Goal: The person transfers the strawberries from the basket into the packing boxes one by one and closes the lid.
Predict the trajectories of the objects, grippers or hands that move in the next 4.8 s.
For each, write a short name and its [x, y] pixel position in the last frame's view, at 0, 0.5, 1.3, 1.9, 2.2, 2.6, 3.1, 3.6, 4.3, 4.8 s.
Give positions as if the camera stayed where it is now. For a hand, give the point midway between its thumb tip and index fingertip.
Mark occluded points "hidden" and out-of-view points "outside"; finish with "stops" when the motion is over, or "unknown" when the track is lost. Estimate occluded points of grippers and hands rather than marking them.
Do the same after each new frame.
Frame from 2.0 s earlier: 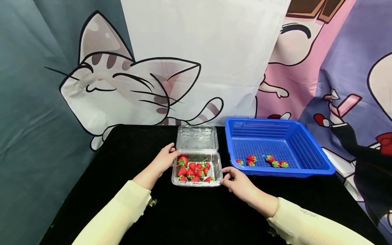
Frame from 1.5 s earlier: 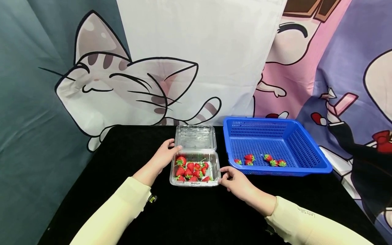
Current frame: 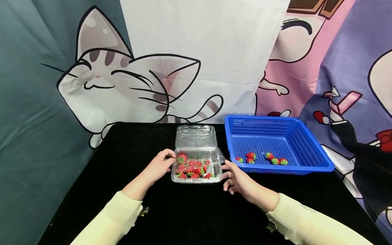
left hand: [174, 160] [172, 163] [174, 171] [175, 175] [175, 176] [177, 181] [176, 181] [171, 160] [178, 153] [180, 156]
right hand: [222, 165] [218, 173] [218, 177] [220, 177] [220, 177] [217, 181] [218, 181] [221, 174] stops

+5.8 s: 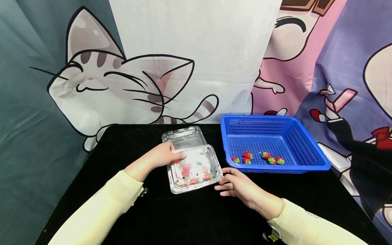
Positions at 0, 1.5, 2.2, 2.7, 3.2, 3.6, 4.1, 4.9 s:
clear plastic clamshell box: [194, 169] [188, 152] [160, 144] [135, 145] [133, 153] stops
clear plastic clamshell box: [187, 144] [185, 161] stops
left hand: [177, 156] [160, 149] [131, 150] [107, 151] [107, 158] [106, 160] [103, 159] [157, 168]
right hand: [221, 176] [215, 164] [181, 156] [152, 154] [143, 160] [146, 161] [167, 158] [221, 184]

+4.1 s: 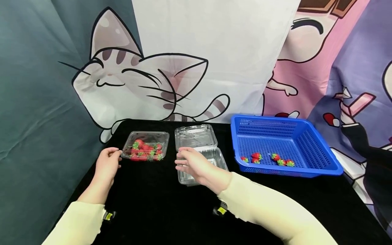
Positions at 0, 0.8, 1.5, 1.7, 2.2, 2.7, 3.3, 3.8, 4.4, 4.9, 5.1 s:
left hand: [119, 150] [168, 162] [177, 165] [178, 163] stops
right hand: [178, 153] [229, 182] [227, 172] [224, 174] [223, 175] [234, 177] [259, 139] [263, 147] [258, 155] [257, 156] [258, 152]

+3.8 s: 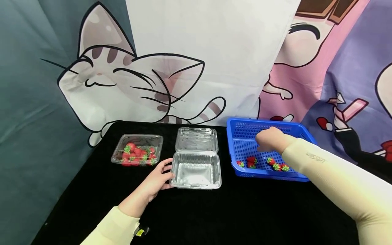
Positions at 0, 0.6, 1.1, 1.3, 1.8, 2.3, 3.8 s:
red strawberry: [252, 160] [252, 160] [251, 159] [251, 154] [243, 140] [209, 146] [180, 170]
right hand: [260, 151] [254, 159] [253, 160] [254, 157] [244, 144] [207, 149] [185, 158]

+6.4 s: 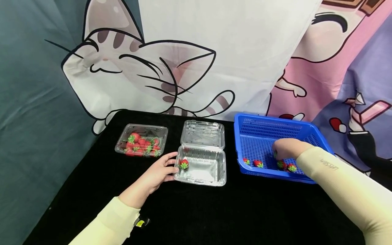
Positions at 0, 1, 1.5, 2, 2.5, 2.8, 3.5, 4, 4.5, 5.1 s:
red strawberry: [276, 154] [242, 139] [195, 170] [184, 173] stops
red strawberry: [282, 165] [282, 165] [282, 165] [282, 165] [282, 165] [282, 165] [282, 165] [282, 165] [280, 162] [270, 136]
right hand: [279, 157] [238, 142] [193, 171] [185, 175] [187, 167] [206, 155] [270, 157] [286, 164] [283, 165] [270, 142]

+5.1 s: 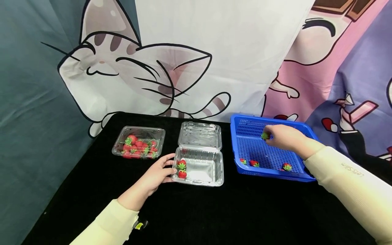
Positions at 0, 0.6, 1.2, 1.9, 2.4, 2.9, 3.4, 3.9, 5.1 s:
red strawberry: [266, 136] [206, 148] [186, 158] stops
red strawberry: [255, 163] [255, 163] [255, 163] [255, 163] [255, 163] [255, 163] [255, 163] [253, 161] [229, 147]
right hand: [265, 142] [205, 153] [188, 161] [195, 150] [240, 141] [261, 162] [257, 164] [254, 165] [229, 151]

